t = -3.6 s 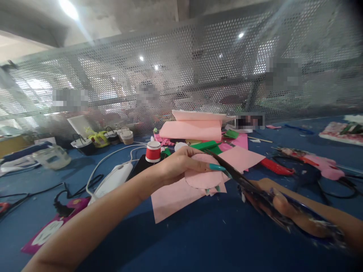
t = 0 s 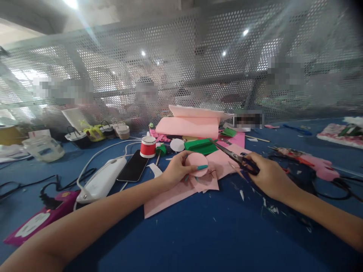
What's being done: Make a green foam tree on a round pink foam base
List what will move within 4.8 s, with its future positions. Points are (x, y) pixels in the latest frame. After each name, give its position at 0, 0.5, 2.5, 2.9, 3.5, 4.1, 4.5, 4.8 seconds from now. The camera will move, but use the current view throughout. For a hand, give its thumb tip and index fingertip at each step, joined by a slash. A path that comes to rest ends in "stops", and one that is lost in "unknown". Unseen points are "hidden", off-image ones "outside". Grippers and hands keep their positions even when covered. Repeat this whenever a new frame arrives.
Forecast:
large scissors with dark blue handles: (241, 161) (241, 164) (247, 162) (243, 166) (241, 167) (240, 169) stops
right hand: (241, 166)/(243, 164) (236, 172)/(246, 168) (240, 169)/(246, 168) (236, 173)/(244, 172) (237, 175)/(244, 173) (237, 177)/(247, 177) stops

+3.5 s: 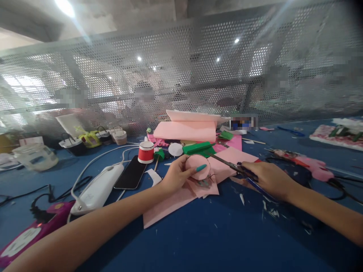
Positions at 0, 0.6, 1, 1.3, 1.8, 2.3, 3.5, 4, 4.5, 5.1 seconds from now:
left hand: (201, 167)/(198, 161) (202, 169)/(198, 163) (202, 170)/(199, 164) (202, 170)/(199, 165) (202, 171)/(201, 164) (202, 172)/(202, 170) (203, 170)/(202, 165) (204, 172)/(203, 168) (205, 174)/(205, 172) (205, 175)/(206, 173)
right hand: (236, 179)/(243, 177) (237, 181)/(246, 181) (236, 185)/(247, 182) (237, 184)/(247, 181) (236, 184)/(247, 182) (237, 188)/(245, 184) (236, 183)/(244, 180) (235, 184)/(244, 181) (236, 186)/(243, 182) (236, 186)/(245, 184)

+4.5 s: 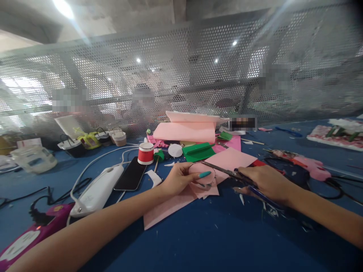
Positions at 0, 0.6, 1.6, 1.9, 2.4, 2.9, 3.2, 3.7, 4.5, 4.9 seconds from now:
large scissors with dark blue handles: (238, 177) (238, 177) (238, 173) (237, 175) (237, 175) (236, 177) (236, 177) (239, 171) (238, 173) (234, 170)
left hand: (205, 175)/(206, 172) (206, 175)/(206, 174) (202, 170)/(202, 166) (203, 170)/(202, 169) (204, 173)/(205, 170) (206, 175)/(205, 172) (205, 175)/(205, 172) (200, 168)/(197, 162) (199, 167)/(195, 161) (199, 167)/(193, 162)
right hand: (236, 186)/(243, 183) (236, 187)/(244, 185) (236, 182)/(244, 180) (235, 185)/(243, 181) (235, 185)/(244, 182) (234, 188)/(242, 183) (234, 187)/(242, 184) (237, 180)/(245, 179) (234, 179)/(243, 178) (229, 178)/(238, 173)

